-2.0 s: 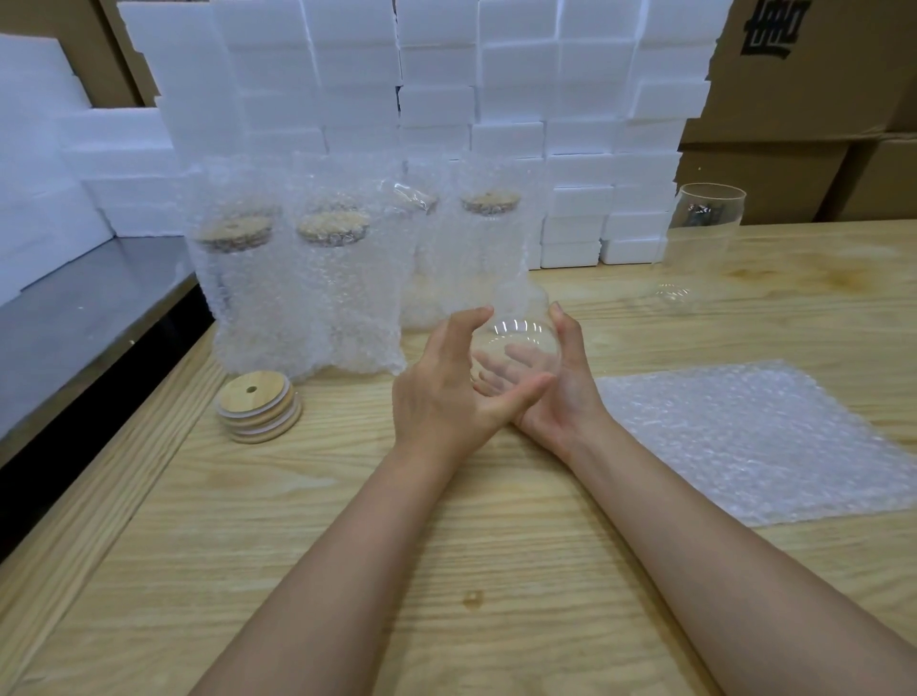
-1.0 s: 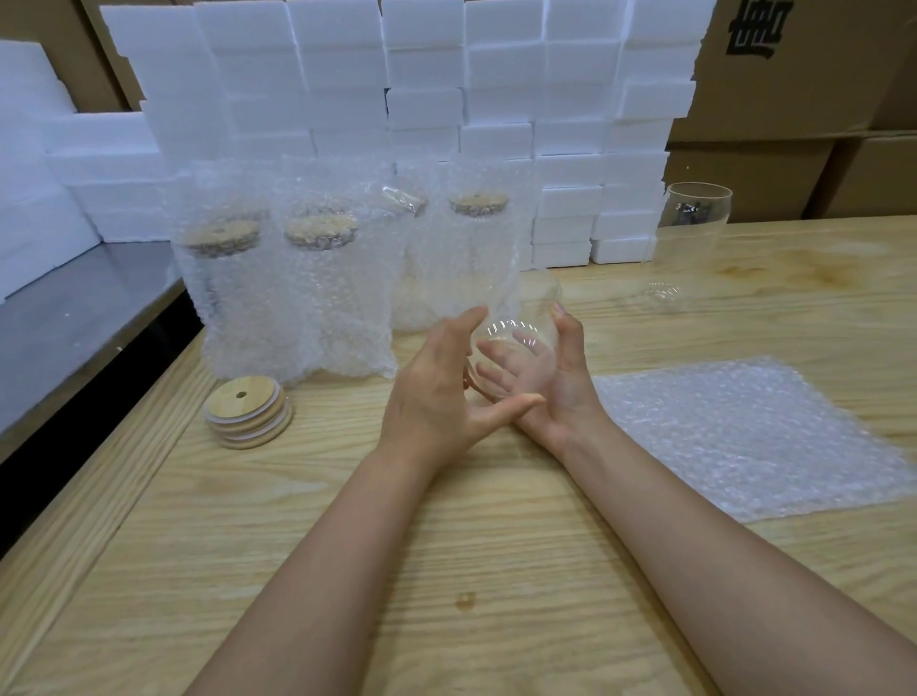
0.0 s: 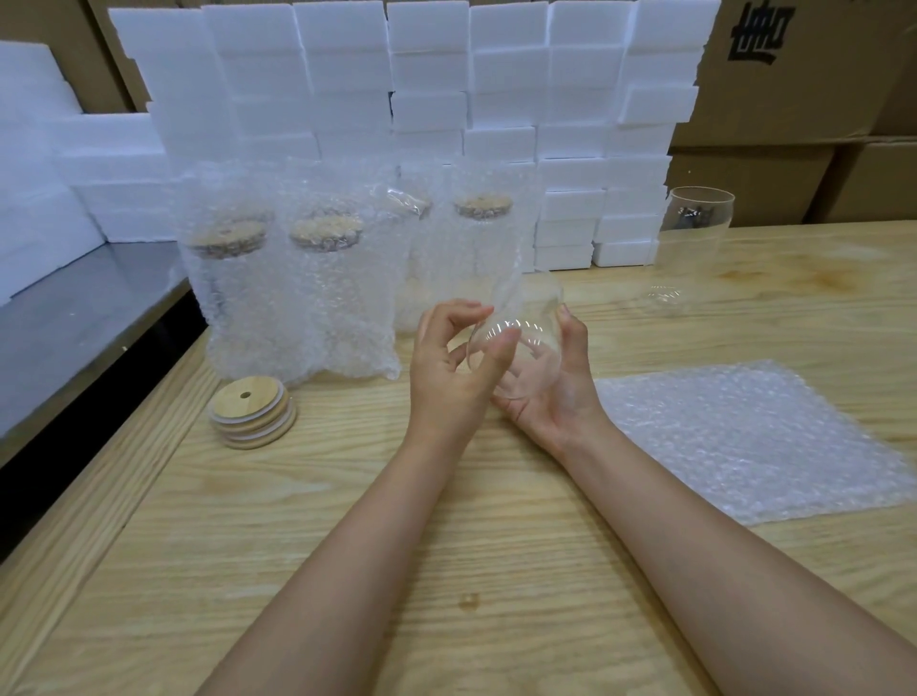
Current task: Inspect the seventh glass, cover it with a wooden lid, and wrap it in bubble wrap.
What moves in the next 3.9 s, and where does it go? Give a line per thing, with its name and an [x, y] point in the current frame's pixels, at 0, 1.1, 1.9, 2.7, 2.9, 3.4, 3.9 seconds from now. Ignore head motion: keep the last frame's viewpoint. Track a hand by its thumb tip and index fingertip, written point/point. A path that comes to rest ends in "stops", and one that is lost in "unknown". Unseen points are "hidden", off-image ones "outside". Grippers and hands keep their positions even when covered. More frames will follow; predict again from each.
clear drinking glass: [516, 342] [521, 342] [501, 341] [474, 322] [472, 316] stops
left hand: [524, 333]/[493, 316] [540, 381]/[504, 291] [542, 390]/[483, 291] [459, 332]/[435, 296] [463, 328]/[425, 283] [433, 318]/[452, 301] [444, 321]/[448, 307]
right hand: [550, 302]/[480, 317] [552, 300]/[496, 305] [538, 308]/[477, 326] [508, 317]/[517, 284] [485, 318]/[512, 285] [510, 317]/[507, 300] [516, 320]/[505, 305]

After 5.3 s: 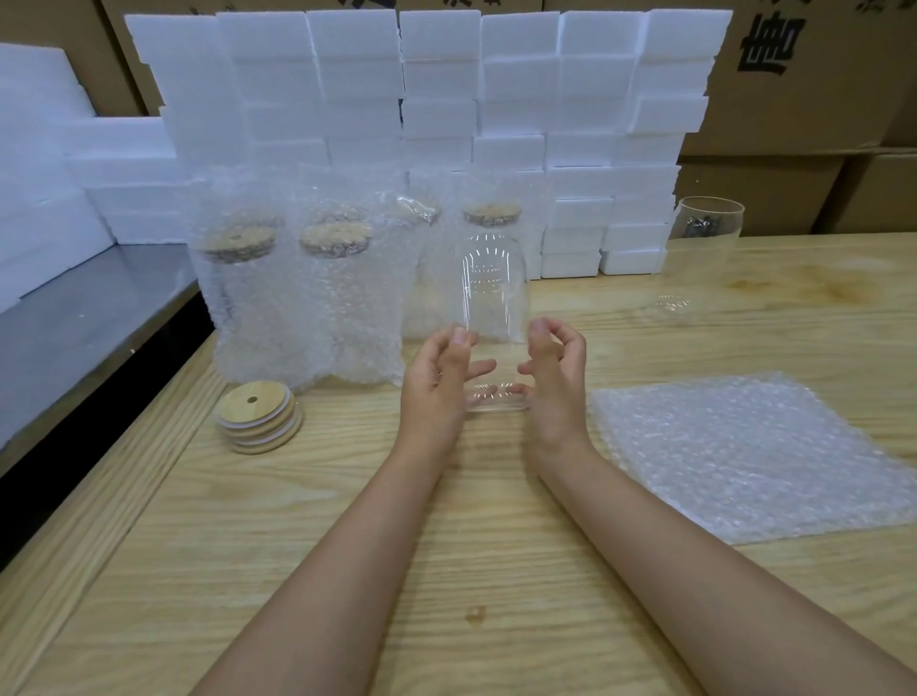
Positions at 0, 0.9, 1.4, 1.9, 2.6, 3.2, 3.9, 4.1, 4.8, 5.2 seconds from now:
clear drinking glass: [494, 319] [505, 314] [502, 315] [511, 314] [501, 316] [500, 317] [499, 326] [501, 326] [497, 337] [518, 336]
left hand: [460, 333]/[473, 332] [476, 342]/[486, 335] [503, 352]/[466, 318] [472, 335]/[492, 340] [495, 345]/[465, 329] [457, 327]/[469, 319] [493, 341]/[462, 322] [484, 340]/[459, 318] [513, 364]/[460, 312] [529, 393]/[474, 302]
right hand: [523, 320]/[532, 319] [538, 324]/[521, 321] [496, 329]/[526, 309] [540, 321]/[514, 323] [523, 318]/[525, 300] [530, 319]/[508, 313] [520, 318]/[524, 301] [511, 324]/[522, 303] [514, 330]/[512, 298] [485, 355]/[517, 307]

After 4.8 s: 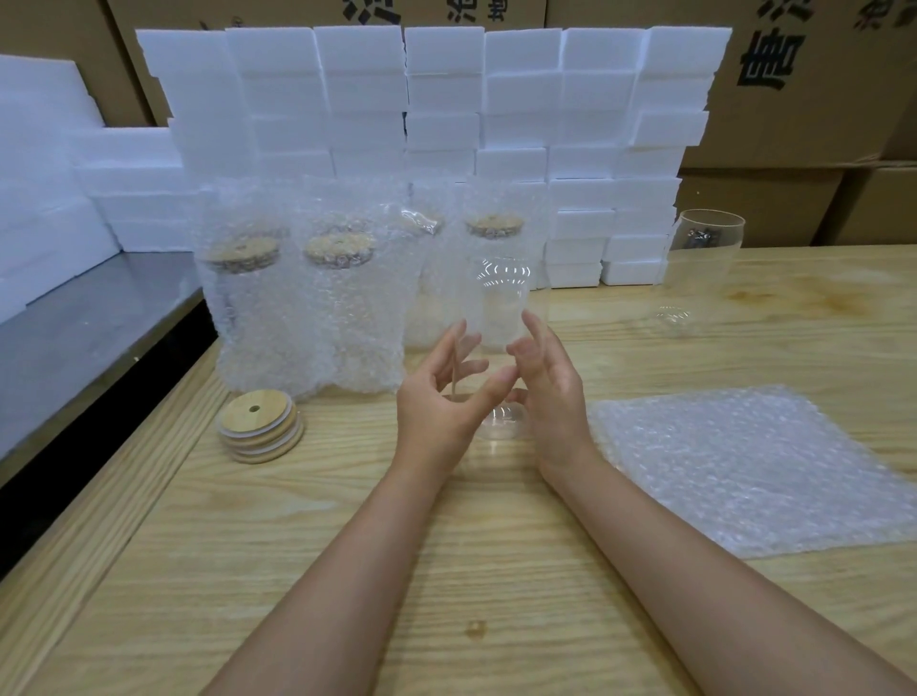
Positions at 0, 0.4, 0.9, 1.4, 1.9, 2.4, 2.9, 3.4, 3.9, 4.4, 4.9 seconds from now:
clear drinking glass: [499, 349] [520, 347] [512, 351] [511, 352] [493, 347] [479, 358] [507, 354] [493, 366] [508, 350] [482, 347] [491, 360]
left hand: [515, 375]/[462, 323] [531, 405]/[476, 313] [519, 401]/[479, 304] [510, 399]/[476, 306] [516, 402]/[467, 328] [523, 403]/[466, 318] [511, 400]/[464, 305] [492, 386]/[456, 319] [500, 394]/[456, 295] [523, 402]/[445, 299] [483, 389]/[444, 321]
right hand: [516, 343]/[514, 310] [487, 367]/[519, 319] [460, 397]/[508, 317] [458, 391]/[525, 325] [445, 400]/[517, 301] [446, 407]/[508, 304] [459, 397]/[520, 307] [446, 412]/[505, 319] [461, 393]/[518, 314] [443, 402]/[505, 304] [449, 406]/[510, 307]

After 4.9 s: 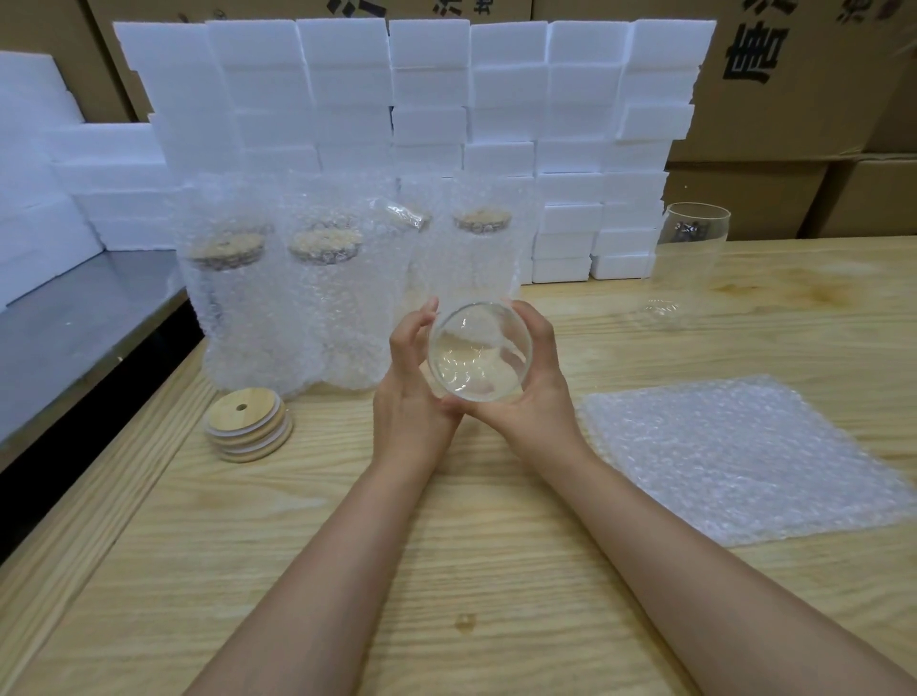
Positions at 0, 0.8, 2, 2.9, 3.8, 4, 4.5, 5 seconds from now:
clear drinking glass: [479, 354] [506, 359] [505, 360] [503, 364] [490, 348] [484, 340] [483, 331] [483, 331]
round wooden lid: [241, 412] [241, 412] [459, 256] [508, 286] [494, 272] [486, 265] stops
bubble wrap pouch: [744, 456] [744, 456] [744, 456] [744, 456] [744, 456] [741, 460] [665, 418] [573, 420]
bubble wrap pouch: hidden hidden hidden hidden hidden hidden [678, 469] [616, 469]
left hand: [472, 384]/[431, 317] [344, 348]/[316, 327] [434, 209]/[442, 205] [486, 260]/[509, 249] [521, 393]/[451, 305] [508, 379]/[430, 304] [493, 361]/[481, 332] [513, 399]/[525, 367]
right hand: [438, 401]/[496, 301] [479, 359]/[524, 296] [477, 357]/[525, 295] [498, 304]/[494, 276] [715, 354]/[723, 353] [766, 410]/[777, 409] [675, 325]/[665, 313] [539, 387]/[551, 344]

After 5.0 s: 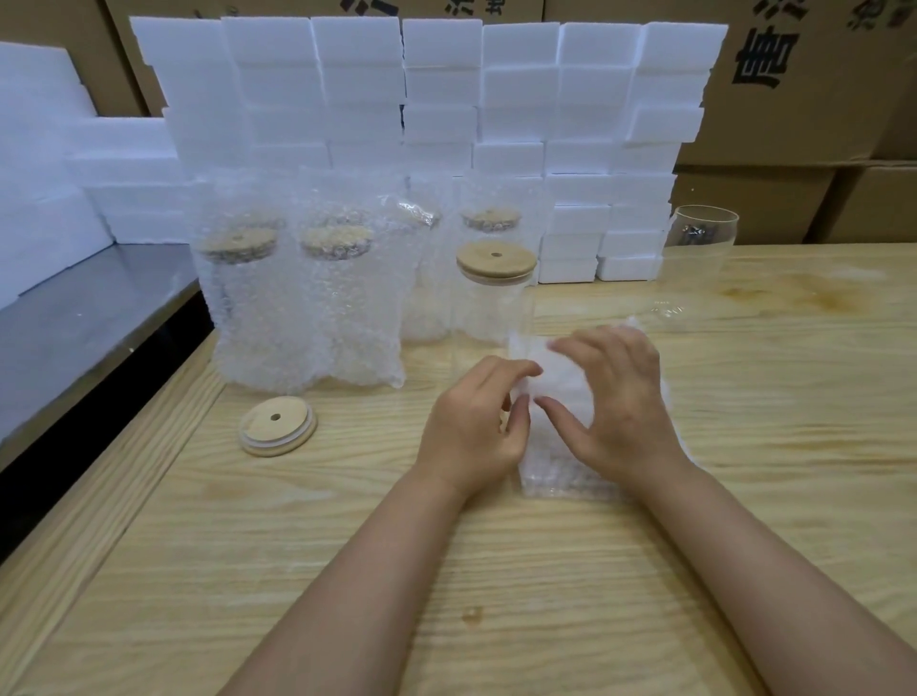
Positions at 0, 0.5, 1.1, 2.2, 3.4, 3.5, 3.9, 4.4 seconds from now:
clear drinking glass: [493, 329] [493, 329] [493, 329] [493, 328] [599, 267] [593, 271] [570, 287] [541, 298]
round wooden lid: [496, 260] [496, 260] [496, 260] [496, 260] [638, 171] [635, 175] [598, 183] [562, 198]
bubble wrap pouch: [587, 413] [594, 391] [565, 398] [548, 413] [557, 403] [554, 400] [568, 422] [552, 402]
bubble wrap pouch: [623, 466] [651, 461] [716, 406] stops
left hand: [521, 396]/[533, 365] [488, 388]/[503, 381] [502, 369]/[512, 385] [500, 386]/[499, 377] [555, 388]/[503, 337] [547, 396]/[493, 320] [579, 394]/[491, 287] [577, 367]/[481, 279]
right hand: [547, 385]/[560, 342] [654, 347]/[676, 412] [600, 352]/[558, 303] [456, 300]/[501, 239] [588, 201]/[644, 151] [583, 204]/[638, 159] [552, 218]/[607, 166] [512, 250]/[570, 186]

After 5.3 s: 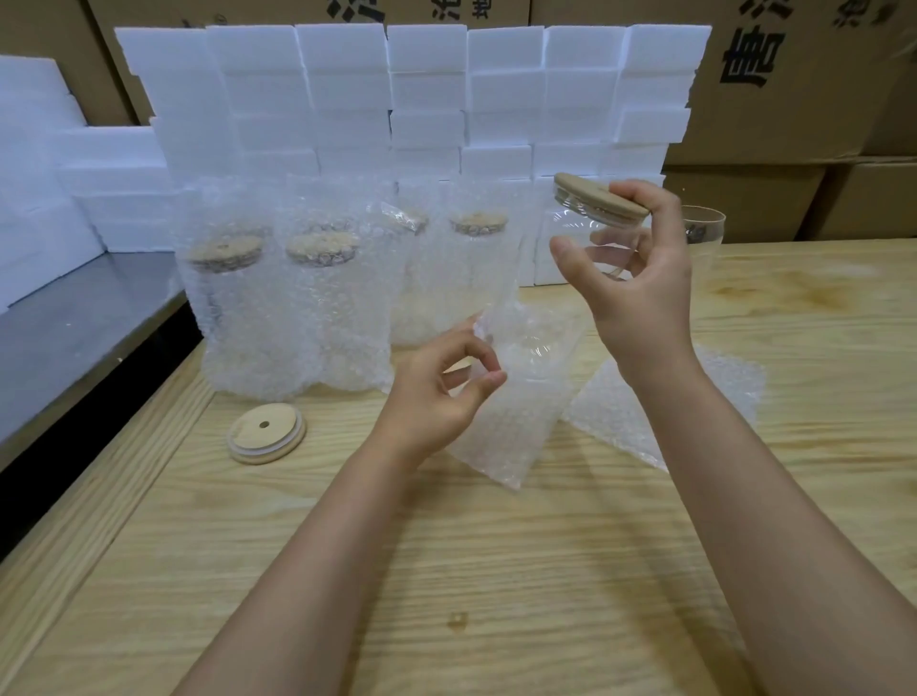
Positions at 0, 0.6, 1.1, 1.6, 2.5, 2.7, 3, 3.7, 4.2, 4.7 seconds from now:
clear drinking glass: [565, 290] [556, 298] [533, 298] [534, 309] [588, 254] [549, 279] [560, 285] [542, 300] [551, 290] [474, 297]
round wooden lid: [600, 199] [602, 208] [566, 200] [559, 209] [670, 185] [625, 191] [627, 200] [590, 201] [607, 193] [475, 201]
bubble wrap pouch: [513, 402] [495, 423] [507, 434] [494, 413] [498, 403] [499, 405] [478, 396] [462, 394] [500, 422] [485, 407]
left hand: [505, 373]/[494, 372] [538, 387]/[495, 288] [550, 377]/[476, 261] [486, 306]/[461, 277] [481, 372]/[478, 326] [490, 381]/[491, 317] [478, 367]/[467, 288] [511, 405]/[491, 258] [567, 388]/[476, 253] [514, 335]/[457, 272]
right hand: [552, 237]/[606, 188] [550, 225]/[610, 200] [516, 233]/[573, 188] [508, 243]/[567, 199] [624, 187]/[670, 179] [591, 201]/[622, 195] [577, 217]/[634, 196] [541, 231]/[598, 194] [553, 212]/[616, 186] [557, 215]/[563, 205]

